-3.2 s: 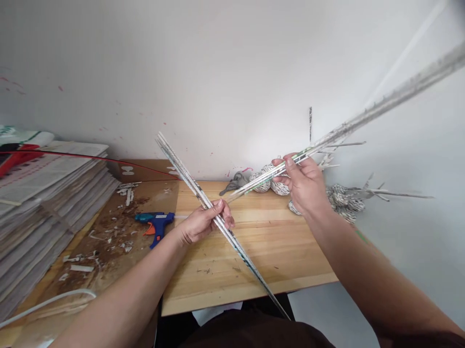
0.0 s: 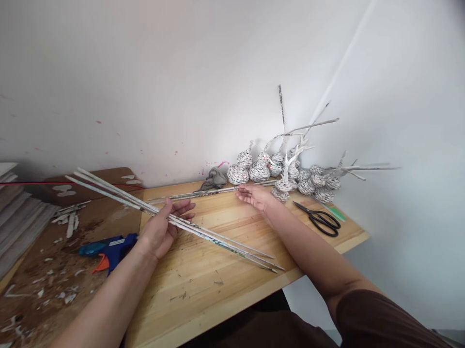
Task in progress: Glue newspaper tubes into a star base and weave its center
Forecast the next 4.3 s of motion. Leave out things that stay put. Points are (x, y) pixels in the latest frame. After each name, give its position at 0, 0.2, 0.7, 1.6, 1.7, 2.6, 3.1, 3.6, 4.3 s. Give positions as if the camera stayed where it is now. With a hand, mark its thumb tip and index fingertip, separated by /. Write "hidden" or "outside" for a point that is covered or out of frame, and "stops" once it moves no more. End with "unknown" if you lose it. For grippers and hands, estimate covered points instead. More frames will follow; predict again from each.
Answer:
bunch of rolled newspaper tubes: (169, 218) (167, 218) (184, 223) (217, 250) (213, 249) (213, 248) (217, 250) stops
left hand: (171, 201)/(188, 203) (168, 198)/(185, 202) (168, 195)/(187, 199) (178, 199)/(186, 206) (182, 202)/(191, 208) (160, 195)/(153, 183) (168, 197)/(165, 189) (178, 200)/(175, 189) (182, 202)/(179, 189)
right hand: (240, 187)/(239, 187) (235, 191)/(234, 193) (197, 235)/(200, 246) (219, 254)/(220, 264) (205, 242)/(204, 253) (195, 241)/(198, 249) (195, 233)/(196, 244) (195, 229)/(193, 245) (195, 231)/(197, 247)

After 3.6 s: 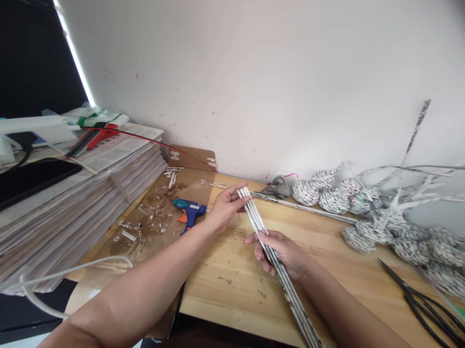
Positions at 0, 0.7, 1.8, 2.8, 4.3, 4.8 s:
right hand: (256, 230)/(248, 242) (257, 232)/(252, 246) (256, 234)/(251, 248) (258, 231)/(249, 242) (257, 235)/(253, 251) (258, 235)/(254, 250)

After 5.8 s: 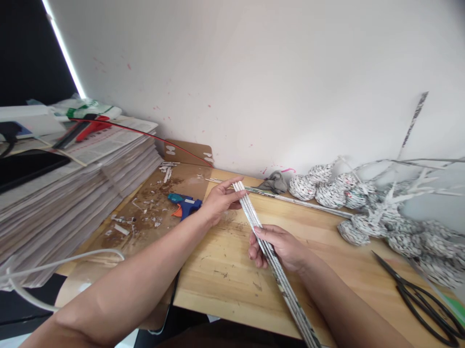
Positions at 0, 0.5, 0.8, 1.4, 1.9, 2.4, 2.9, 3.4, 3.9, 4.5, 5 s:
bunch of rolled newspaper tubes: (276, 265) (277, 265) (277, 261) (267, 253) (269, 243) (257, 230) (239, 207) (240, 207) (243, 210) (254, 226) (255, 228)
left hand: (247, 191)/(243, 178) (245, 188)/(242, 179) (254, 198)/(261, 203) (245, 193)/(250, 197) (261, 207)/(267, 212) (252, 202)/(255, 204) (226, 177)/(228, 179) (222, 176)/(227, 178) (220, 174)/(225, 176) (234, 187)/(239, 189) (238, 189)/(243, 191)
right hand: (254, 227)/(251, 242) (255, 227)/(252, 241) (256, 224)/(253, 239) (253, 229)/(250, 245) (256, 222)/(255, 236) (252, 227)/(250, 243) (251, 233)/(252, 247) (263, 213)/(244, 241) (261, 219)/(252, 221) (262, 229)/(251, 218) (261, 236)/(254, 222)

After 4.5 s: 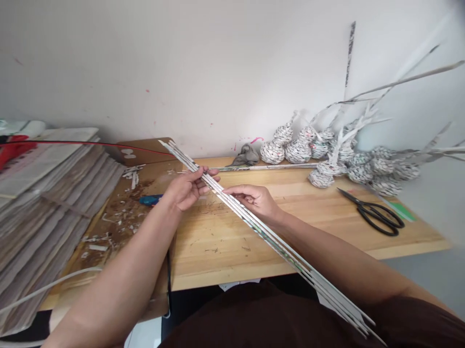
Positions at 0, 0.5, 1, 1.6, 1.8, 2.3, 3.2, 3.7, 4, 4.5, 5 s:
left hand: (203, 171)/(207, 171) (207, 171)/(212, 172) (206, 171)/(211, 170) (208, 171)/(213, 172) (208, 170)/(213, 171) (209, 171)/(215, 170) (204, 164)/(209, 165) (200, 162)/(206, 164) (201, 162)/(205, 165) (196, 162)/(205, 164) (194, 160)/(201, 162)
right hand: (233, 200)/(223, 194) (234, 206)/(224, 196) (235, 202)/(225, 193) (234, 202)/(220, 198) (235, 200)/(223, 197) (231, 203)/(225, 200) (230, 200)/(236, 208) (230, 204)/(237, 209) (231, 200)/(235, 206) (235, 191)/(241, 197) (229, 203)/(235, 208)

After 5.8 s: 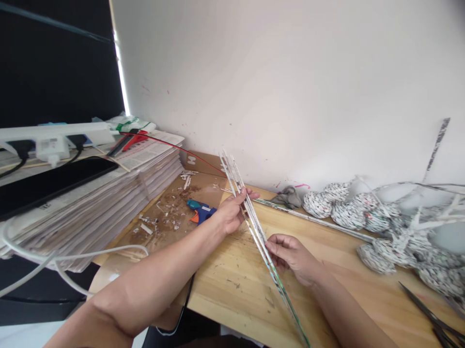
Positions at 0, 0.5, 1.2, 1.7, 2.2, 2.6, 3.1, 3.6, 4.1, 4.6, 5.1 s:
bunch of rolled newspaper tubes: (259, 242) (266, 242) (266, 242) (269, 244) (266, 244) (261, 231) (264, 244) stops
left hand: (248, 187)/(250, 192) (250, 187)/(261, 201) (262, 209)/(264, 204) (258, 207)/(261, 206) (253, 199)/(257, 200) (243, 192)/(246, 192) (251, 196)/(259, 199) (251, 195)/(256, 200) (255, 198)/(261, 203) (256, 200)/(261, 206) (259, 204)/(265, 209)
right hand: (265, 242)/(268, 251) (267, 243)/(274, 251) (270, 250)/(269, 256) (274, 238)/(275, 242) (268, 244)/(266, 231) (270, 251)/(263, 236) (265, 249)/(271, 257) (265, 256)/(263, 250) (266, 244)/(268, 249) (269, 244)/(270, 248) (262, 242)/(262, 244)

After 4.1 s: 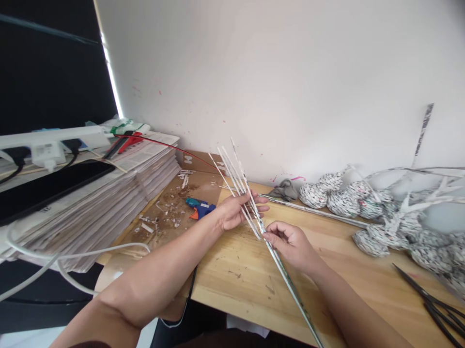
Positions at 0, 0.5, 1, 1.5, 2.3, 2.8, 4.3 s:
bunch of rolled newspaper tubes: (262, 232) (262, 235) (261, 234) (260, 231) (261, 235) (261, 237) (259, 243)
left hand: (252, 193)/(258, 196) (253, 194)/(258, 199) (256, 198)/(262, 203) (250, 190)/(263, 201) (257, 195)/(265, 199) (253, 193)/(262, 198) (261, 199)/(265, 199)
right hand: (264, 235)/(267, 239) (266, 235)/(268, 239) (260, 233)/(260, 235) (262, 228)/(263, 233) (265, 227)/(264, 232) (265, 233)/(265, 234) (258, 242)/(265, 238)

